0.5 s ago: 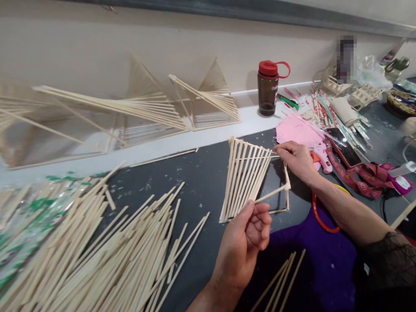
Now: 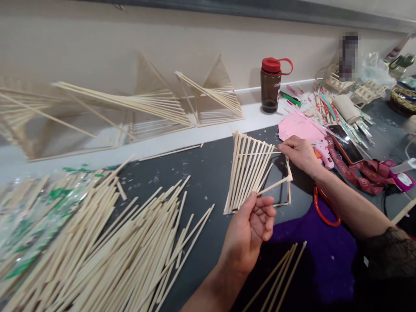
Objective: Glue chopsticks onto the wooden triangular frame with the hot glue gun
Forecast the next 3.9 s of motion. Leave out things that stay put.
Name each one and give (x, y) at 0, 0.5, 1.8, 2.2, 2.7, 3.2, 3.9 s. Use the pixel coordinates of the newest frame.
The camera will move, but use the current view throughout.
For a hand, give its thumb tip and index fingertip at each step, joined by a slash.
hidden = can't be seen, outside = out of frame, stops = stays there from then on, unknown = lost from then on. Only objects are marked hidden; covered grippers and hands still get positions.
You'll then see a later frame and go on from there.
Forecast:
long wooden chopstick: hidden hidden hidden (169, 248) (182, 222) (227, 216) (225, 208)
short wooden chopstick piece: hidden hidden hidden hidden (246, 245) (244, 241) (237, 232)
left hand: (259, 190)/(272, 203) (299, 240)/(299, 245) (165, 276)/(171, 275) (159, 276)/(161, 268) (217, 252)/(216, 233) (244, 243)/(242, 227) (239, 237)/(239, 221)
right hand: (279, 146)/(282, 155) (299, 149)/(299, 155) (280, 202)/(277, 201) (271, 201)/(266, 202) (244, 233)/(243, 235) (242, 225)/(240, 225) (236, 220)/(233, 224)

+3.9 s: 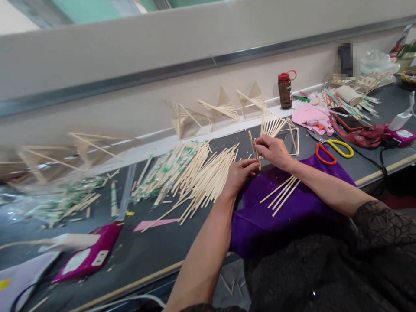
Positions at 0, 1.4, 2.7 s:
long wooden chopstick: (252, 147) (280, 180) (269, 166)
short wooden chopstick piece: (257, 154) (271, 143) (268, 157)
left hand: (260, 164)/(261, 161) (270, 191)/(276, 185) (276, 188)/(277, 191)
right hand: (257, 146)/(255, 149) (272, 122)/(274, 128) (262, 142)/(266, 147)

